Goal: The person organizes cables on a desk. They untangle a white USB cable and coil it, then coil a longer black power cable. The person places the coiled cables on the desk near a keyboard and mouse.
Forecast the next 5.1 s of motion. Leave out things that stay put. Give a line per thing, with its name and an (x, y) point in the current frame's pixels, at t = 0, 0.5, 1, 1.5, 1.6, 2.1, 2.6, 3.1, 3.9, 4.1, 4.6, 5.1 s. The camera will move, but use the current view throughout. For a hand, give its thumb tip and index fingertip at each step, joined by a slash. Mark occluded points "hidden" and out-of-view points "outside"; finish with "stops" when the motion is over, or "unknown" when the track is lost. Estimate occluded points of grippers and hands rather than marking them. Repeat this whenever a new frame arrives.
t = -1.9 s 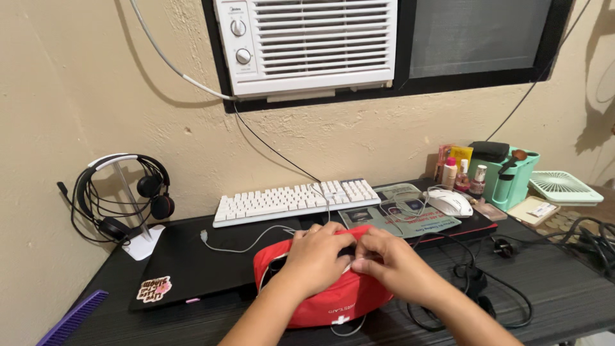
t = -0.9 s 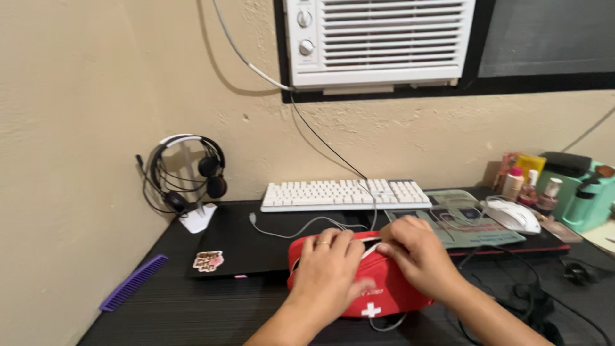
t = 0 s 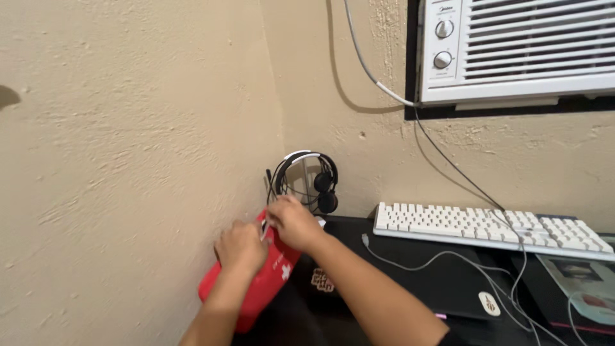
red first aid pouch: (252, 272) (265, 264) (302, 217) stops
white computer mouse: outside outside outside outside outside outside (604, 212) stops
grey mouse USB cable: outside outside outside outside outside outside (595, 263) (574, 253) (514, 208) (483, 178) (470, 210) (497, 193)
left hand: (270, 243)/(258, 232) (292, 238)/(263, 214) (396, 215)/(398, 203) (603, 276)/(592, 258) outside/(602, 274) (585, 249)/(577, 244) (558, 248)/(563, 238) (559, 214)/(563, 207) (492, 198)/(489, 210) (399, 174)/(404, 180) (468, 183)/(475, 193) (486, 197)/(483, 217)
right hand: (272, 223)/(271, 218) (324, 245)/(319, 229) (399, 245)/(396, 232) outside outside outside outside outside (535, 216)/(538, 229) (562, 212)/(561, 217) (472, 235)/(471, 234) (535, 205)/(539, 214)

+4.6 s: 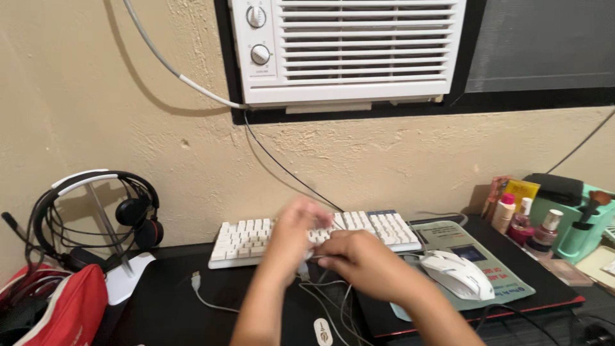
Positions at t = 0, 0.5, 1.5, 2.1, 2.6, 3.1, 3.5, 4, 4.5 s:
grey mouse USB cable: (312, 252) (341, 222) (298, 232) (366, 222) (305, 228) (340, 228) (260, 202) (348, 214) (273, 198)
left hand: (315, 202)/(324, 213) (334, 218)/(334, 241) (169, 202)/(188, 206) (352, 213)/(352, 246) (303, 192)/(312, 207) (306, 202)/(316, 215) (230, 194)/(233, 197) (345, 222)/(351, 243) (259, 175)/(282, 186)
right hand: (325, 265)/(324, 262) (380, 218)/(384, 227) (390, 229)/(387, 240) (428, 182)/(422, 184) (338, 269)/(328, 260) (412, 240)/(411, 245) (386, 271)/(379, 272) (424, 192)/(414, 196) (338, 253)/(323, 245)

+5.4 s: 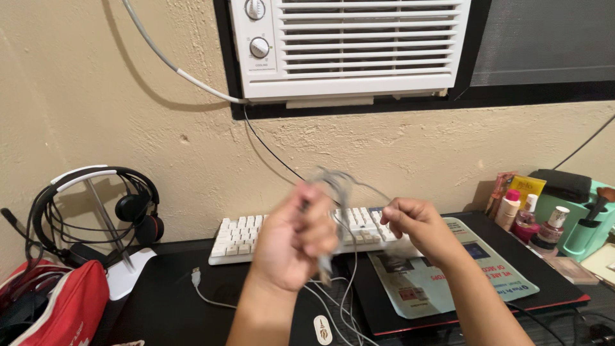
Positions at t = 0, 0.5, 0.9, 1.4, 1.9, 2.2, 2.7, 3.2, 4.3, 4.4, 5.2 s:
red first aid pouch: (56, 305) (56, 305) (56, 305) (56, 305) (56, 305) (56, 305) (56, 305) (56, 305) (56, 305) (56, 305) outside
white computer mouse: (406, 250) (407, 310) (422, 285) (375, 288) (377, 222) (363, 260) (341, 256) (366, 231) (35, 285) outside outside
grey mouse USB cable: (332, 197) (297, 198) (380, 253) (340, 202) (336, 211) (317, 206) (282, 185) (328, 219) hidden hidden hidden
left hand: (300, 185)/(306, 201) (299, 185)/(311, 188) (361, 220)/(362, 256) (305, 182)/(314, 204) (308, 190)/(325, 209) (284, 187)/(297, 199) (256, 187)/(282, 201) (307, 198)/(322, 217) (89, 250)/(60, 251) (32, 260)/(30, 271) (35, 273)/(9, 295)
right hand: (387, 211)/(386, 224) (372, 274)/(355, 277) (397, 227)/(389, 234) (394, 283)/(336, 238) (373, 201)/(361, 186) (343, 239)/(337, 215) (343, 219)/(320, 230) (378, 202)/(355, 203) (103, 225)/(86, 237) (61, 237)/(40, 248) (82, 314)/(76, 298)

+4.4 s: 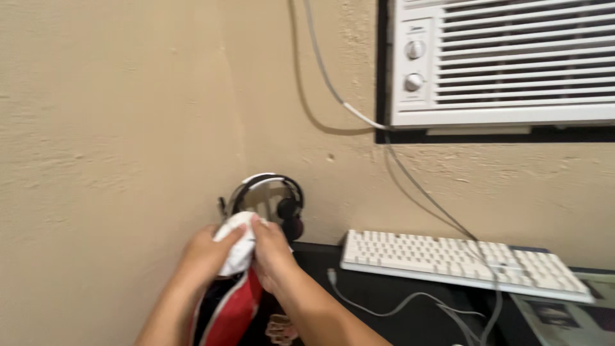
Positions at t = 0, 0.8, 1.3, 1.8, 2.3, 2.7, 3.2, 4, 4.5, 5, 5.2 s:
red first aid pouch: (229, 311) (219, 293) (225, 291) (234, 301) (268, 260) stops
white computer mouse: (236, 242) (224, 250) (238, 247) (248, 254) (232, 249) stops
grey keyboard USB cable: (434, 300) (434, 300) (434, 300) (434, 300) (434, 300) (434, 300) (442, 318) (477, 211) (423, 268) (398, 218) (417, 251)
left hand: (240, 228)/(231, 236) (231, 238)/(214, 250) (243, 239)/(225, 252) (247, 244)/(227, 233) (219, 245)/(200, 230) (307, 245)/(297, 216) (412, 320)/(406, 301) (436, 207)/(434, 225) (461, 203)/(463, 216) (370, 178)/(385, 184) (382, 190)/(390, 199)
right hand: (255, 216)/(242, 221) (258, 275)/(254, 262) (254, 263)/(251, 249) (261, 269)/(263, 249) (268, 316)/(283, 294) (265, 323)/(268, 276) (482, 328)/(477, 323) (542, 211)/(531, 225) (447, 332)/(418, 299) (494, 256)/(478, 261) (470, 291)/(462, 292)

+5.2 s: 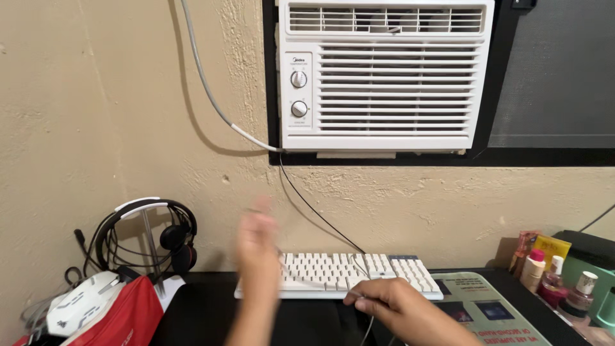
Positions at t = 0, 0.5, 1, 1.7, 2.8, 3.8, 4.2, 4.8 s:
grey keyboard USB cable: (307, 274) (336, 241) (350, 251) (313, 241) (303, 251) (385, 215) (389, 225) (396, 239)
left hand: (269, 215)/(278, 223) (303, 222)/(322, 226) (329, 239)/(344, 237) (286, 223)/(302, 231) (318, 245)/(321, 252) (386, 218)/(388, 227) (377, 222)/(383, 234) (387, 233)/(392, 245)
right hand: (356, 307)/(350, 309) (350, 259)/(343, 258) (375, 244)/(370, 256) (335, 266)/(328, 275) (337, 284)/(332, 279) (385, 255)/(378, 243) (487, 322)/(484, 324) outside

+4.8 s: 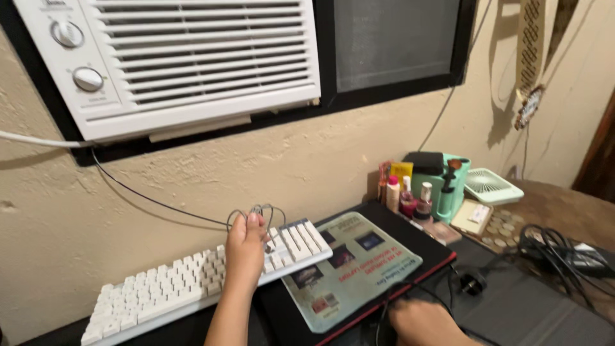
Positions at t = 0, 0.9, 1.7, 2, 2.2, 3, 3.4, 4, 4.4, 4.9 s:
grey keyboard USB cable: (259, 221) (248, 272) (235, 267) (243, 268) (240, 269) (219, 287) (221, 288) (238, 263) (224, 261) (218, 267)
black twist tie: hidden (239, 251) (228, 240) (231, 243) (229, 248) hidden hidden (224, 241) (209, 233) (204, 245)
left hand: (253, 216)/(262, 226) (236, 257)/(238, 275) (219, 249)/(223, 256) (230, 251)/(229, 261) (225, 252)/(228, 256) (211, 251)/(227, 254) (211, 262)/(226, 259) (224, 244)/(227, 244) (211, 243)/(216, 249) (206, 247)/(215, 249)
right hand: (404, 330)/(403, 325) (231, 250)/(232, 252) (229, 243)/(228, 242) (238, 234)/(234, 236) (233, 242)/(232, 242) (216, 274)/(211, 262) (211, 272)/(206, 266) (221, 229)/(224, 236) (219, 238)/(211, 229) (207, 244)/(212, 243)

